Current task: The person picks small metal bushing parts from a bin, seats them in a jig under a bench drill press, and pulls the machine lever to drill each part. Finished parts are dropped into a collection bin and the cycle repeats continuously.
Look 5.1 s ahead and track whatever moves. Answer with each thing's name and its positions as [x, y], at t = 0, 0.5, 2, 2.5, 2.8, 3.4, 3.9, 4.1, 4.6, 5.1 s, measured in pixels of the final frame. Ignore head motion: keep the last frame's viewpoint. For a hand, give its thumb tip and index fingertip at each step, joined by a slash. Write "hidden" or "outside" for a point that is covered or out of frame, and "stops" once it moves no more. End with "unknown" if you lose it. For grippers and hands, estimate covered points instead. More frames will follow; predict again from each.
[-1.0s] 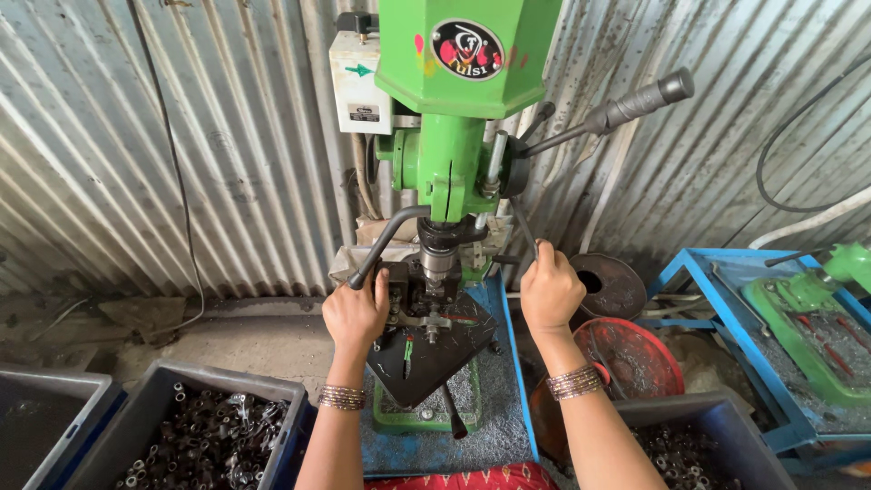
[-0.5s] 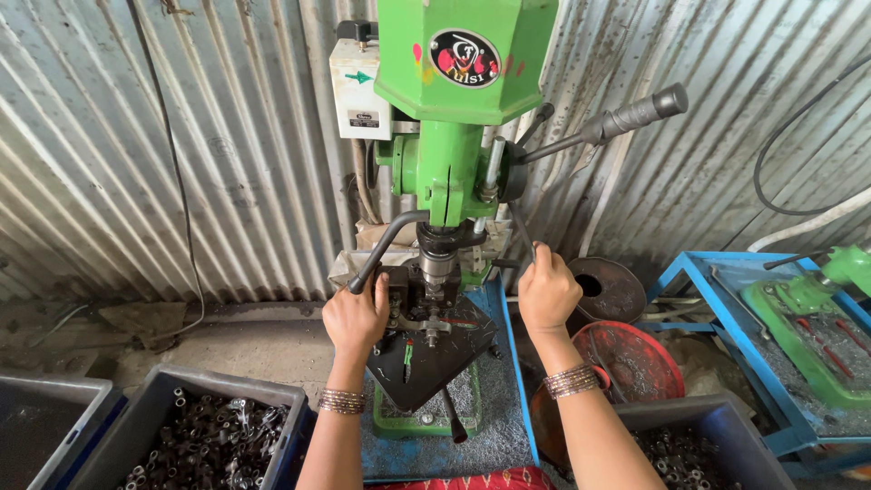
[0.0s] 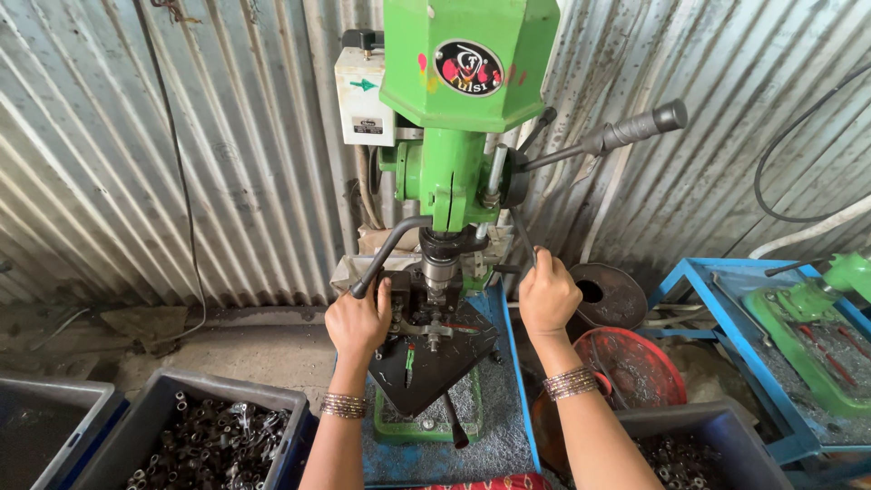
three-spoke drill press feed lever: [523, 176] [521, 178] [508, 176] stops
metal jig toggle clamp handle: [388, 327] [389, 330] [369, 340] stops
small metal bushing: hidden hidden hidden hidden hidden [403, 343] [403, 333] [406, 333] [451, 321] [430, 306]
left hand: [385, 279]/[374, 282] [384, 280]/[375, 281] [399, 292]/[422, 288] [583, 428]/[572, 388] [447, 355]/[416, 330] [420, 359]/[417, 334] [437, 341]/[444, 319] [445, 344]/[449, 327] [450, 322]/[451, 315] [410, 301]/[414, 294]
right hand: [540, 260]/[539, 248] [538, 257]/[537, 246] [542, 274]/[539, 270] stops

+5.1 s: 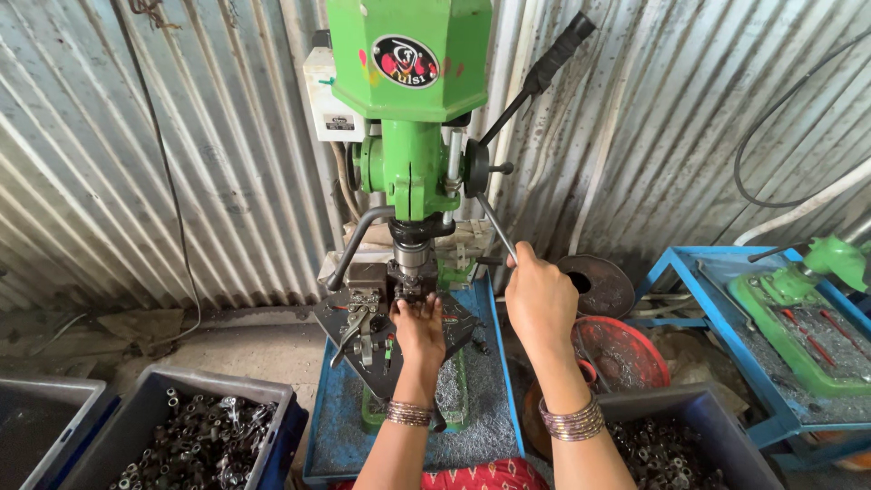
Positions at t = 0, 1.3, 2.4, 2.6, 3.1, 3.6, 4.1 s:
metal jig toggle clamp handle: [351, 332] [369, 319] stops
left hand: [393, 293]/[399, 287] [368, 273]/[351, 291] [364, 272]/[351, 284] [363, 272]/[351, 288] [363, 272]/[350, 286] [363, 273]/[349, 290] [363, 276]/[352, 272]
right hand: [519, 265]/[517, 262] [514, 258]/[516, 251] [512, 254]/[514, 245] [512, 253]/[513, 245] [511, 252]/[512, 243] [510, 250]/[511, 242] [506, 243]/[508, 235]

